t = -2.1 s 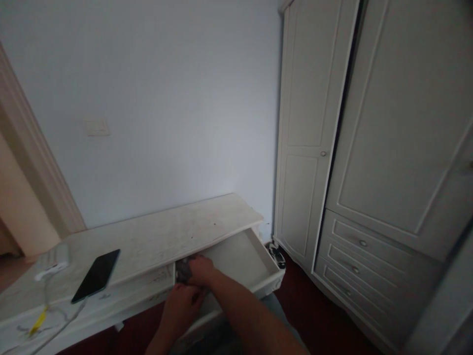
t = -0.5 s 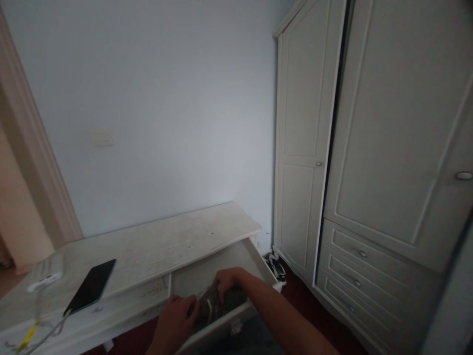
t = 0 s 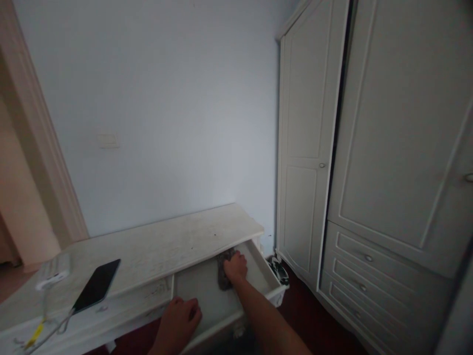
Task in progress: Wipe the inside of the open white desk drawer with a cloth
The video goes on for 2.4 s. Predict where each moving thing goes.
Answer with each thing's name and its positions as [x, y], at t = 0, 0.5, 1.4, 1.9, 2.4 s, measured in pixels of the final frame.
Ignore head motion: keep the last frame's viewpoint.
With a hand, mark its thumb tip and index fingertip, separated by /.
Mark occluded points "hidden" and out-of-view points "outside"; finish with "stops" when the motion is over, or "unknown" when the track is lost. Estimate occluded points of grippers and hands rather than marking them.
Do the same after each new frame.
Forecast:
gray cloth with beige trim: [225, 268] [198, 273] [231, 263] [232, 261] [230, 294]
right hand: [229, 261]/[233, 254] [200, 280]/[202, 267] [245, 270]/[234, 257] [245, 270]/[235, 256] [242, 308]/[228, 292]

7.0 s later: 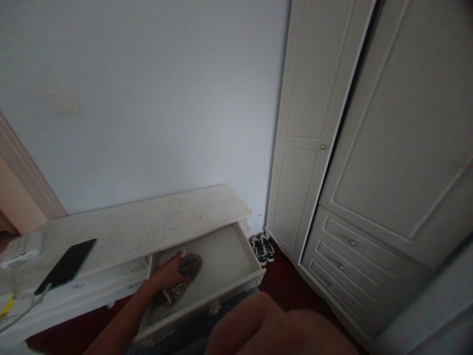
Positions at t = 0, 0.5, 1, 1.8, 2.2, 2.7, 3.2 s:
gray cloth with beige trim: hidden [183, 256] [224, 246] [185, 270] [200, 253] [222, 275] [188, 284]

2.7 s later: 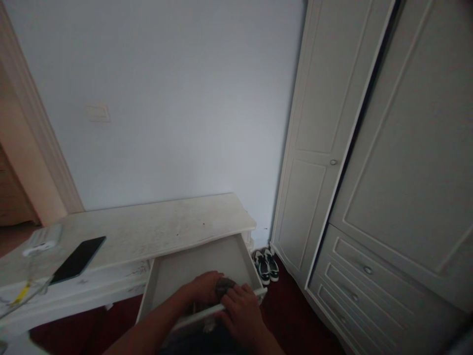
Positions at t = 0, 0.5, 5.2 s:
gray cloth with beige trim: [220, 289] [185, 294] [181, 271]
left hand: [221, 301]/[224, 293] [177, 306]/[190, 270] [186, 278]/[187, 257]

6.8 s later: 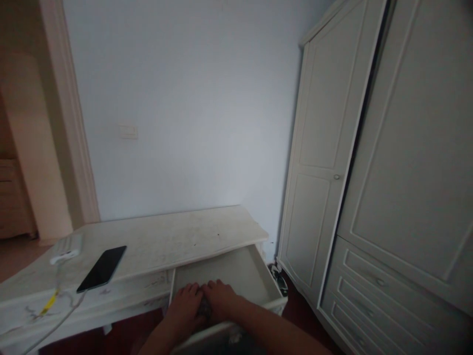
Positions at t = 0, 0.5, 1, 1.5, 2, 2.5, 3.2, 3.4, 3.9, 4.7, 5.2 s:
gray cloth with beige trim: [203, 309] [237, 261] [185, 286] [233, 278] [182, 293] [236, 260] [203, 320] [221, 312] [227, 309] [238, 303] [238, 302]
left hand: [201, 320]/[205, 295] [206, 306]/[202, 318] [202, 308]/[194, 327] [203, 307]/[195, 328] [196, 313]/[194, 327] [196, 311]/[194, 327] [194, 312]/[192, 327] [195, 313]/[193, 328] [193, 310]/[191, 326] [194, 312]/[190, 329] [194, 311]/[190, 330]
right hand: [205, 328]/[201, 292] [238, 267]/[243, 256] [188, 310]/[186, 296] [242, 291]/[238, 272] [192, 313]/[188, 286] [241, 267]/[242, 255] [200, 322]/[192, 313] [235, 308]/[221, 306] [194, 326]/[191, 323] [250, 305]/[242, 305] [251, 305]/[243, 305]

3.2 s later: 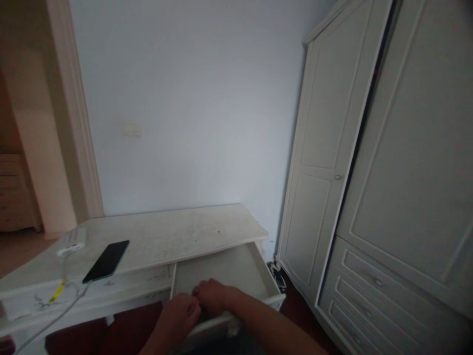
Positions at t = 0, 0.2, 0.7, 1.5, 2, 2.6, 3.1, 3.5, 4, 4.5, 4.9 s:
gray cloth with beige trim: [203, 313] [220, 306] [227, 303] [237, 297] [237, 297] [238, 297] [239, 297] [200, 312] [234, 298] [248, 284] [259, 274]
right hand: [200, 315]/[193, 306] [235, 303]/[221, 300] [195, 319]/[192, 316] [249, 300]/[241, 300] [250, 300]/[242, 300] [184, 328]/[183, 317] [253, 300]/[245, 299] [203, 321]/[201, 314] [248, 303]/[242, 299] [191, 326]/[191, 321] [272, 284]/[261, 274]

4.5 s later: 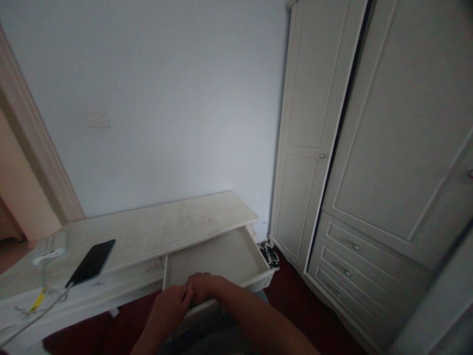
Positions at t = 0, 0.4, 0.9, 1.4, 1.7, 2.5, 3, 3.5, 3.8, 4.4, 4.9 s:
gray cloth with beige trim: [240, 264] [249, 254] [248, 232] [253, 252] [245, 233] [247, 233] [249, 235] [262, 261] [201, 302] [260, 265] [194, 302]
right hand: [188, 307]/[188, 303] [262, 261]/[251, 253] [256, 238]/[249, 227] [259, 254]/[253, 244] [252, 241]/[246, 229] [252, 241]/[248, 229] [257, 241]/[252, 232] [268, 268]/[263, 262] [212, 325]/[205, 293] [260, 279]/[256, 263] [203, 314]/[204, 293]

